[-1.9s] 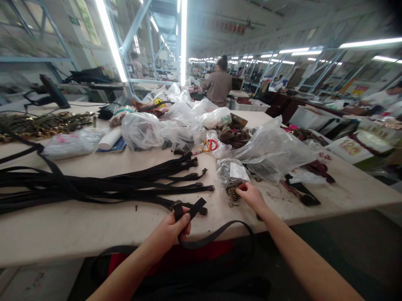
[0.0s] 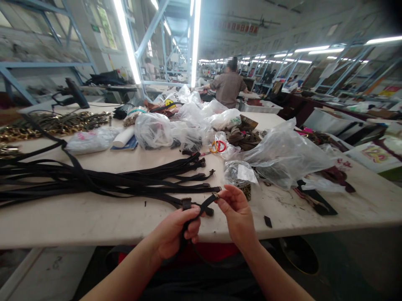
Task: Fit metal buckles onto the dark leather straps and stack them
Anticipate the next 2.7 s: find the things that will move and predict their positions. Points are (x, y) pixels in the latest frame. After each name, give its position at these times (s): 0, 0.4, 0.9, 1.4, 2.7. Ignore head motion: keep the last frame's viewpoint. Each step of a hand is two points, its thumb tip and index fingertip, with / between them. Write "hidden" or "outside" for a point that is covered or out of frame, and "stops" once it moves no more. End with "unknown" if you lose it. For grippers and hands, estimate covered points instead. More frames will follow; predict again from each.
dark leather strap: (188, 224) (188, 228) (185, 234) (185, 203) (185, 217)
small metal buckle: (216, 195) (213, 200) (199, 209) hidden hidden
left hand: (200, 208)/(200, 217) (203, 210)/(202, 221) (195, 207)/(193, 219) (185, 199)/(191, 196) (191, 220)/(183, 217)
right hand: (219, 200)/(224, 188) (215, 206)/(216, 203) (207, 211)/(200, 203) (194, 198)/(192, 210) (191, 223)/(180, 212)

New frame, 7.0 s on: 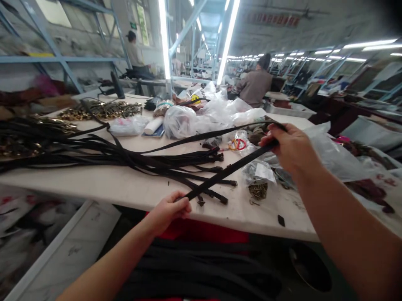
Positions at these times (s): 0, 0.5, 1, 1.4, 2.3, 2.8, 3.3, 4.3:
dark leather strap: (232, 169) (205, 166) (178, 163) (225, 204) (224, 194) (216, 191) (214, 195) (221, 191)
small metal buckle: hidden hidden hidden hidden (241, 186) (234, 181) (234, 182) hidden

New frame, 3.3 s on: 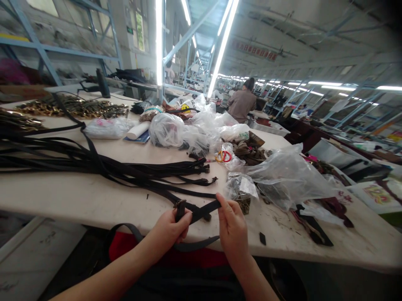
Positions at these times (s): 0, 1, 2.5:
dark leather strap: (196, 217) (204, 212) (205, 223)
left hand: (197, 213)/(187, 229) (192, 205)/(201, 198) (203, 223)/(196, 223)
right hand: (221, 210)/(217, 193) (208, 208)/(206, 221) (222, 223)/(214, 227)

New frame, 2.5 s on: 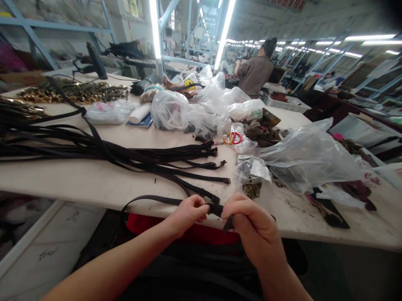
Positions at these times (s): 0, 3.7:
left hand: (212, 207)/(205, 208) (183, 166)/(184, 164)
right hand: (236, 214)/(227, 219) (211, 237)/(203, 222)

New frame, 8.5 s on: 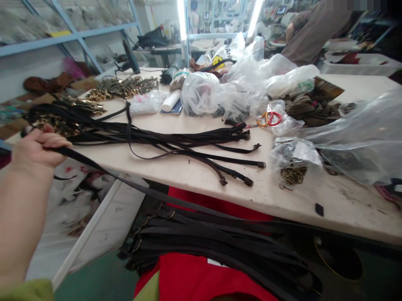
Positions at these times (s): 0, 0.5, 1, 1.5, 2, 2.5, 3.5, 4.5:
dark leather strap: hidden (191, 198) (242, 215) (246, 189) (246, 178) (252, 175) (245, 173) (237, 170)
small metal buckle: hidden hidden hidden hidden (289, 173) (277, 167) (242, 176) hidden

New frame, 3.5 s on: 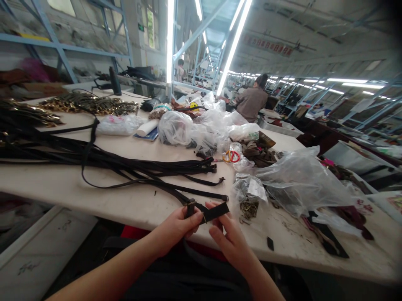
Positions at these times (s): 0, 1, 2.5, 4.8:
dark leather strap: (207, 214) (200, 209) (202, 223) hidden
left hand: (206, 212)/(200, 222) (195, 208)/(203, 202) (202, 225)/(196, 226) (194, 193)/(195, 191)
right hand: (209, 225)/(205, 210) (207, 207)/(205, 218) (211, 223)/(207, 221) (225, 257)/(218, 245)

